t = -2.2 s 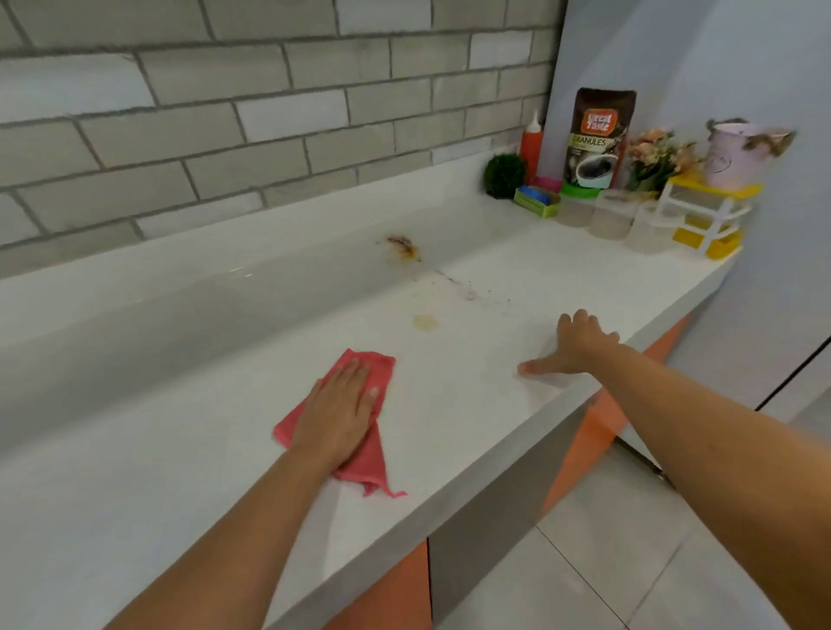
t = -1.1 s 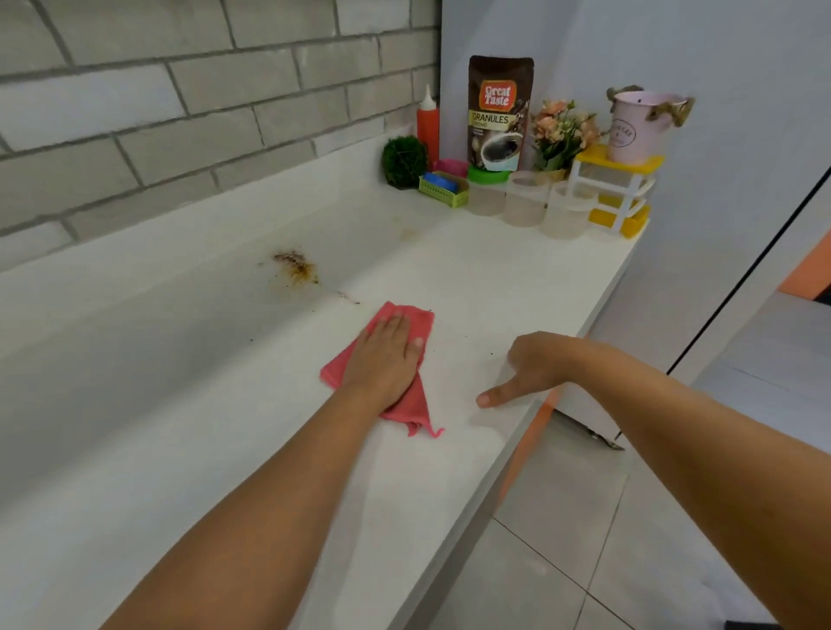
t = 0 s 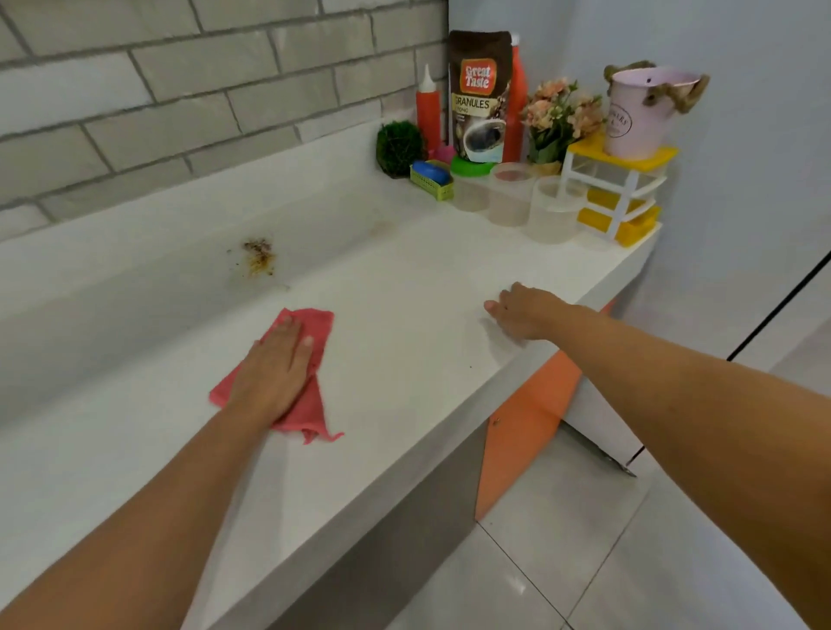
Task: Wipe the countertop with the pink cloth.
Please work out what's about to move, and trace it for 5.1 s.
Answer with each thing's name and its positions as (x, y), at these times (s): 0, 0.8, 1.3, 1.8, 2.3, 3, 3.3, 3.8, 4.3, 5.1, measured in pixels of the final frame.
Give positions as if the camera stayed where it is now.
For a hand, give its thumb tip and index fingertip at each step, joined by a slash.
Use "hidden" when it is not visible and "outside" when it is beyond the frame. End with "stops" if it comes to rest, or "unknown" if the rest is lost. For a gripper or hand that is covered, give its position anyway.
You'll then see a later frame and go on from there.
pink cloth: (283, 374) (402, 381) (431, 388) (344, 347) (272, 299) (172, 355) (203, 333) (221, 523) (360, 447) (383, 323)
left hand: (308, 336)/(295, 313) (428, 340)/(411, 313) (333, 336)/(331, 319) (120, 337)/(113, 333) (112, 324)/(120, 329) (19, 333)/(67, 321) outside/(34, 324) outside/(28, 388) (77, 458)/(148, 428) (137, 395)/(179, 386)
right hand: (502, 301)/(508, 289) (485, 299)/(503, 292) (391, 362)/(432, 329) (299, 339)/(330, 308) (236, 288)/(260, 260) (138, 346)/(129, 337) (179, 318)/(165, 312) (152, 536)/(141, 537) (315, 432)/(298, 413) (355, 306)/(361, 286)

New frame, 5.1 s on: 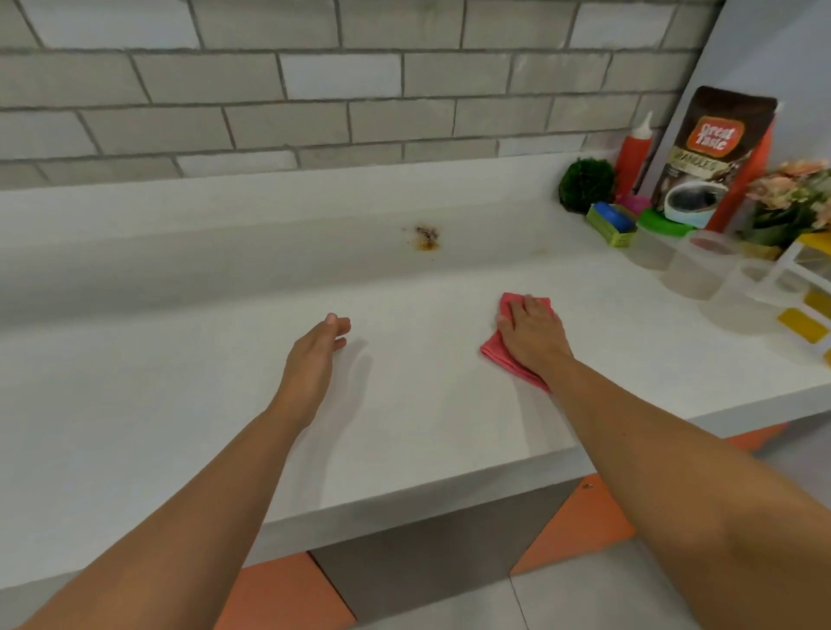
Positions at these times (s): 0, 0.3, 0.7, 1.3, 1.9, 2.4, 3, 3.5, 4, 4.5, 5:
pink cloth: (521, 340) (391, 469) (542, 351) (563, 296) (543, 243) (526, 222) (531, 238) (471, 229) (471, 237) (459, 228) (455, 234)
left hand: (328, 315)/(351, 321) (333, 273)/(353, 283) (409, 266)/(413, 269) (411, 236)/(408, 234) (392, 224)/(398, 241) (395, 223)/(391, 233) (394, 222)/(391, 232) (394, 221)/(394, 233) (391, 221)/(393, 232) (389, 217)/(390, 228) (360, 226)/(357, 230)
right hand: (504, 314)/(512, 299) (344, 451)/(325, 418) (519, 323)/(536, 303) (530, 271)/(580, 263) (517, 228)/(554, 217) (505, 211)/(530, 201) (522, 220)/(528, 211) (464, 210)/(452, 207) (463, 218)/(453, 210) (452, 208)/(441, 205) (448, 209)/(437, 210)

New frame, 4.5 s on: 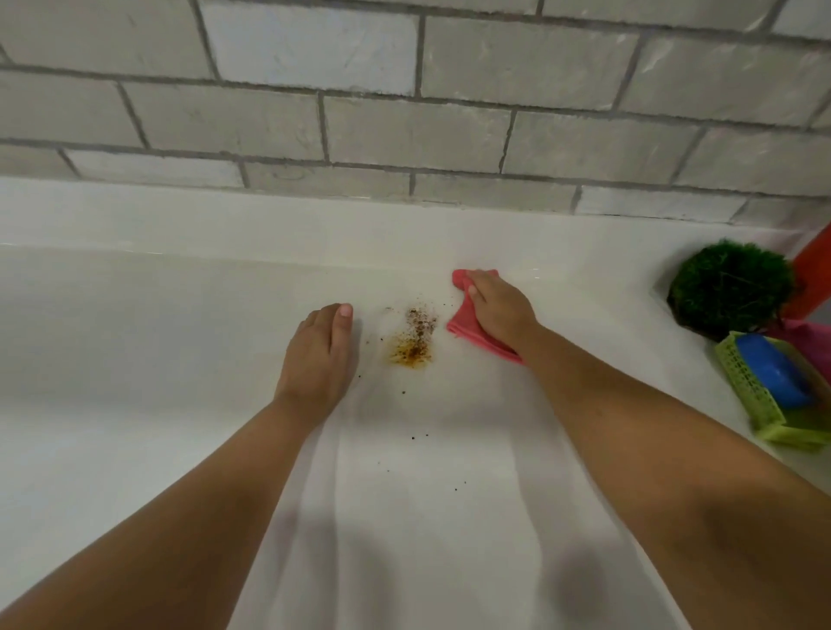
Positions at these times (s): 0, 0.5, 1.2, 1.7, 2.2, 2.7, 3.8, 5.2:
pink cloth: (482, 314) (472, 325) (420, 323) (356, 358) (455, 355) (444, 382) (495, 323) outside
left hand: (341, 305)/(352, 314) (270, 325)/(284, 318) (275, 325)/(292, 324) (269, 318)/(295, 335) (273, 322)/(289, 325) (269, 320)/(288, 324) (274, 321)/(292, 323) (3, 589)/(112, 505)
right hand: (475, 283)/(462, 272) (466, 287)/(452, 280) (395, 296)/(394, 275) (323, 338)/(299, 332) (436, 315)/(413, 301) (420, 343)/(392, 332) (469, 292)/(469, 271) outside

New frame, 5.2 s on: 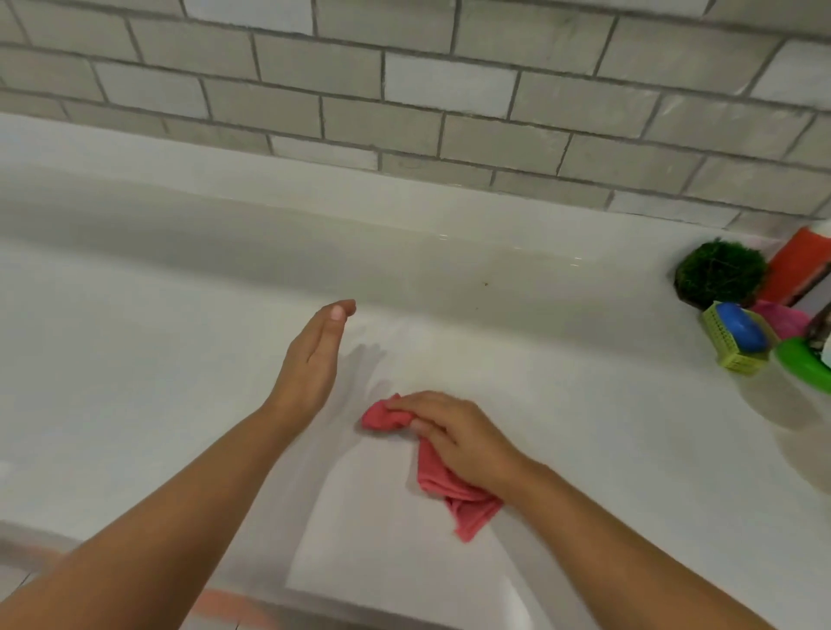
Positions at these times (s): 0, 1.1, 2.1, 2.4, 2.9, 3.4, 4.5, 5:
pink cloth: (441, 461) (468, 460) (505, 374) (516, 307) (488, 326) (494, 310) (561, 296) (453, 281)
left hand: (333, 308)/(354, 300) (138, 412)/(200, 382) (338, 266)/(348, 266) (334, 252)/(336, 257) (348, 269)/(348, 281) stops
right hand: (418, 415)/(387, 402) (458, 414)/(464, 393) (505, 347)/(495, 325) (514, 282)/(522, 269) (483, 297)/(472, 281) (487, 286)/(477, 268) (556, 273)/(567, 265) (438, 268)/(434, 246)

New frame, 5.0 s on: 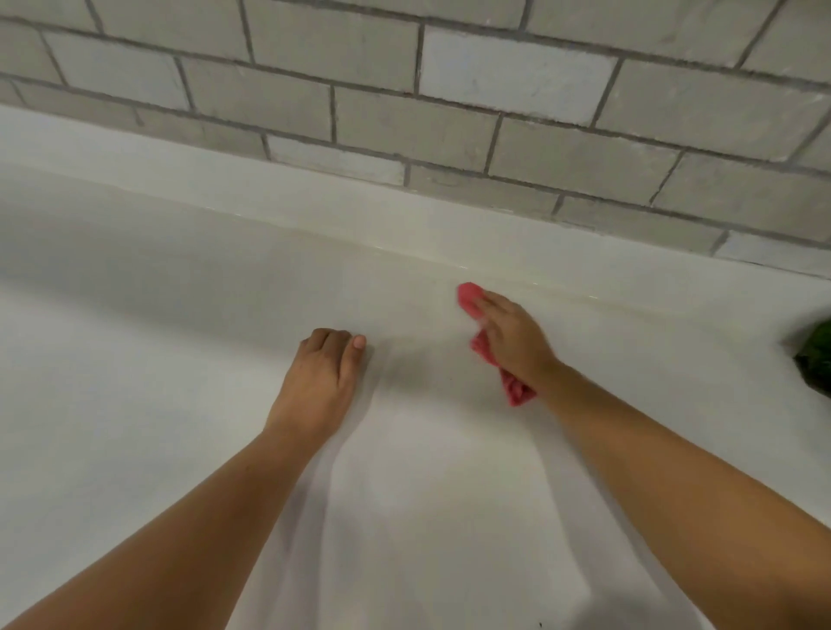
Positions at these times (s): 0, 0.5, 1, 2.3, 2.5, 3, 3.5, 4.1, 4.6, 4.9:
pink cloth: (495, 346) (462, 318) (540, 377) outside outside outside (599, 534) (699, 407) (545, 323) (446, 294)
left hand: (355, 335)/(355, 348) (351, 335)/(357, 345) (349, 331)/(355, 340) outside/(70, 627) outside/(76, 614) outside/(36, 525) (245, 406)/(289, 391) (350, 311)/(340, 322) (355, 316)/(348, 322) (353, 312)/(352, 322)
right hand: (477, 329)/(471, 293) (455, 299)/(434, 285) (526, 355)/(503, 326) outside/(600, 612) outside/(448, 585) outside (615, 505)/(616, 457) (697, 374)/(713, 350) (520, 307)/(549, 291) (436, 270)/(428, 258)

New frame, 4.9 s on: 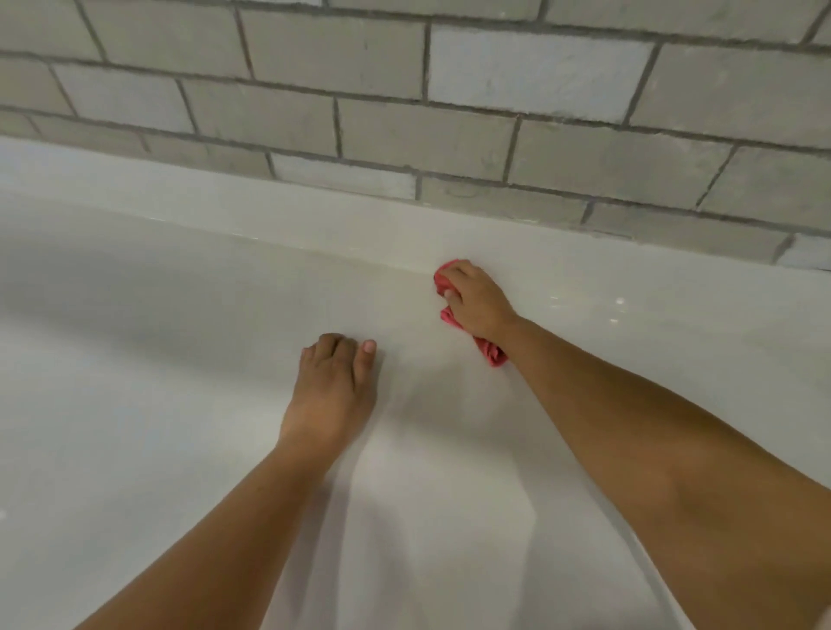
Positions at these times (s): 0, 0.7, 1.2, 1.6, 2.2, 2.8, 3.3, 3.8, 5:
pink cloth: (466, 314) (496, 359) (520, 369) (348, 297) (555, 429) (186, 477) outside outside outside
left hand: (363, 342)/(362, 351) (330, 325)/(353, 339) (201, 272)/(224, 275) (186, 274)/(211, 284) (184, 278)/(211, 287) (134, 338)/(176, 336) (179, 538)/(212, 463) outside/(219, 624) outside/(368, 615)
right hand: (453, 289)/(445, 276) (480, 331)/(476, 311) (516, 337)/(533, 327) (324, 282)/(367, 248) (560, 399)/(576, 385) (166, 470)/(189, 392) outside outside outside

